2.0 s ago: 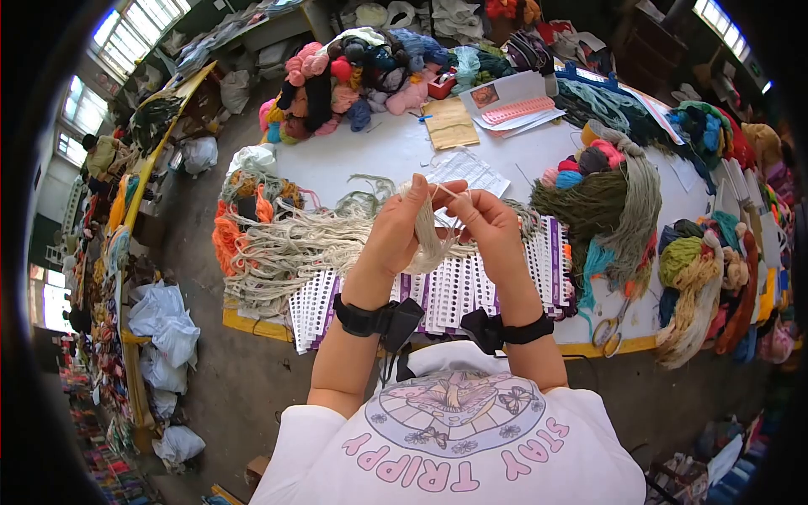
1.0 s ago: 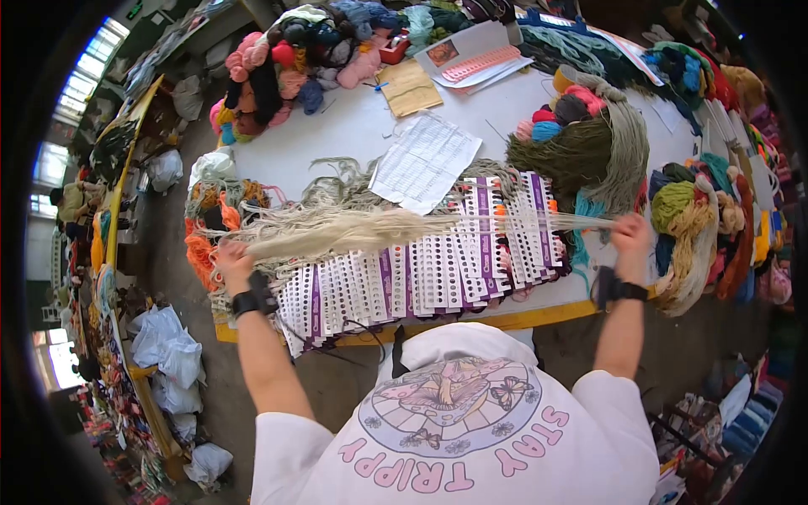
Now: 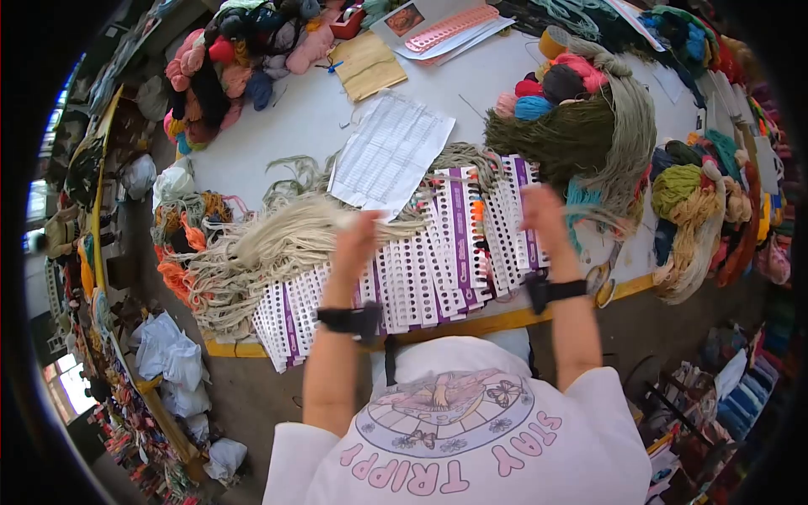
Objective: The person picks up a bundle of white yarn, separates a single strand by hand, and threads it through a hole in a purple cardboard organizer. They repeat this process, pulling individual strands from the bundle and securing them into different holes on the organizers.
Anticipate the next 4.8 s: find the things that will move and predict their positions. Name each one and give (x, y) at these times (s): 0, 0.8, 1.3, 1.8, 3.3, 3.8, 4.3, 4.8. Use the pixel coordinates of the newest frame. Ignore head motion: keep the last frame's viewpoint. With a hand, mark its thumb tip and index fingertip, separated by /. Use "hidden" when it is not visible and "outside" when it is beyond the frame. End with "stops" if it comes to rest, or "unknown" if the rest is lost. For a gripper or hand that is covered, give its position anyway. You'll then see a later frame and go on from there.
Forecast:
bundle of white yarn: (303, 230) (350, 205) (350, 205) (346, 205) (61, 305) (124, 333) (283, 340) (310, 358)
left hand: (369, 219)/(379, 214) (443, 203)/(434, 206) (442, 205)/(441, 212) (429, 205)/(428, 208) unknown
right hand: (529, 203)/(523, 193) (455, 196)/(457, 196) (449, 205)/(452, 201) (450, 209)/(453, 206) (441, 221)/(452, 204) (434, 213)/(436, 202) (309, 352)/(307, 327) (364, 331)/(352, 317)

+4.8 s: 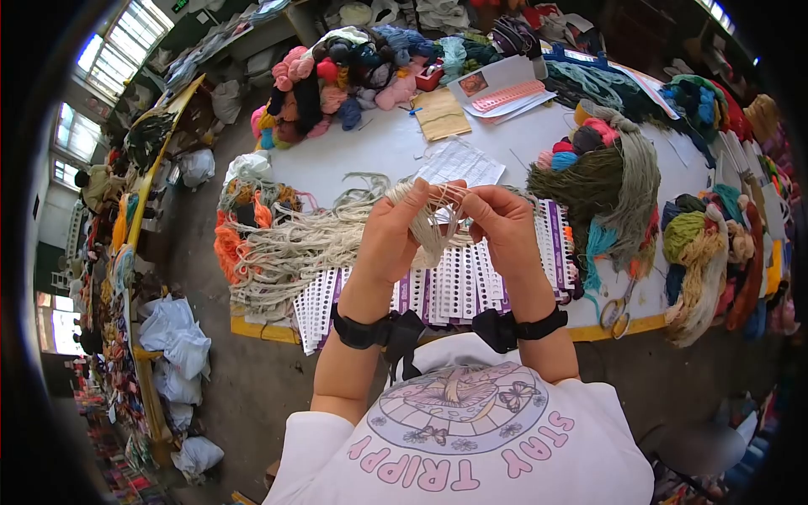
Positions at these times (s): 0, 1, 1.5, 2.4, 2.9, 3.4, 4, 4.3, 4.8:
bundle of white yarn: (423, 221) (433, 224) (427, 215) (383, 225) (321, 269) (422, 241) (429, 242) (439, 242) (440, 239)
white yarn strand: (452, 194) (458, 197) (467, 199) (523, 217) (637, 288) (599, 304) (535, 295) (533, 240) (522, 237)
left hand: (412, 178)/(449, 186) (420, 180)/(461, 188) (440, 194)/(460, 196) (310, 201)/(309, 203) (268, 205)/(275, 215) (501, 247)/(505, 251) (521, 236)/(519, 246) (513, 247)/(509, 254) (516, 235)/(515, 236)
right hand: (470, 198)/(460, 198) (471, 198)/(462, 202) (464, 209)/(460, 206) (602, 202)/(599, 208) (658, 273)/(657, 277) (547, 297)/(551, 280) (538, 297)/(542, 294) (534, 246)/(532, 239) (531, 222)/(515, 232)

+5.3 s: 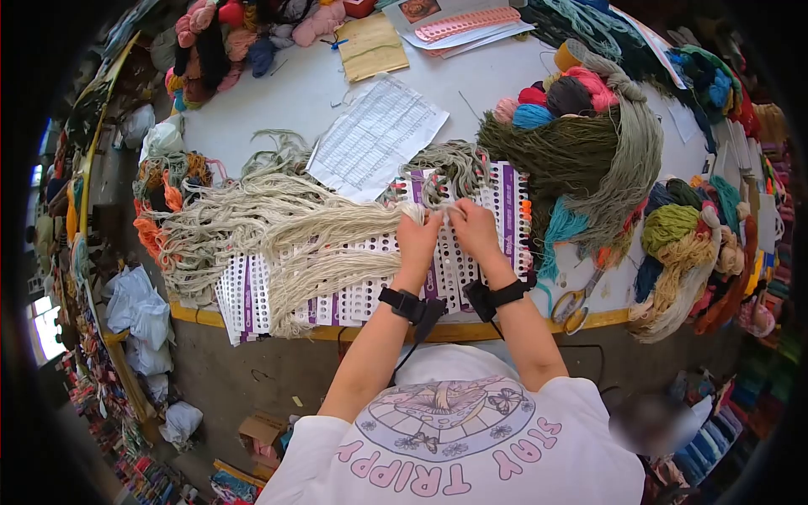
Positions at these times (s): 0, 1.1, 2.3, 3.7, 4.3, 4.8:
bundle of white yarn: (343, 225) (337, 227) (234, 247) (383, 305) (371, 301) (384, 297)
left hand: (438, 214)/(433, 216) (418, 207)/(425, 209) (207, 202)/(240, 191) (349, 229)/(447, 233) (367, 236)/(419, 237) (376, 237)/(419, 236)
right hand: (450, 212)/(452, 213) (444, 217)/(450, 221) (404, 202)/(406, 200) (415, 275)/(403, 264) (417, 258)/(413, 252) (427, 253)/(415, 245)

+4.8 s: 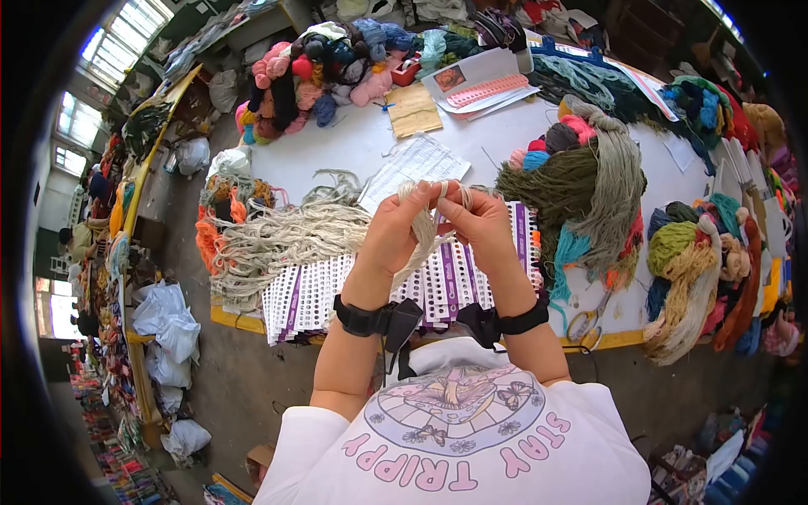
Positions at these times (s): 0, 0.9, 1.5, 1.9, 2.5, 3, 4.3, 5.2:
bundle of white yarn: (422, 227) (335, 244) (325, 240) (321, 235) (393, 221) (399, 221) (341, 228) (409, 221)
white yarn strand: (457, 194) (521, 262) (603, 264) (620, 266) (540, 254) (537, 255) hidden hidden
left hand: (420, 183)/(443, 191) (264, 230)/(266, 223) (250, 227)/(251, 235) (287, 213)/(291, 215) (473, 234)/(470, 236) (472, 232)/(472, 236) (313, 206)/(317, 209) (396, 177)/(441, 185)
right hand: (447, 199)/(441, 199) (616, 231)/(616, 241) (668, 250)/(668, 252) (663, 233)/(661, 226) (479, 234)/(475, 233) (482, 234)/(484, 232) (465, 245)/(480, 228) (437, 197)/(428, 200)

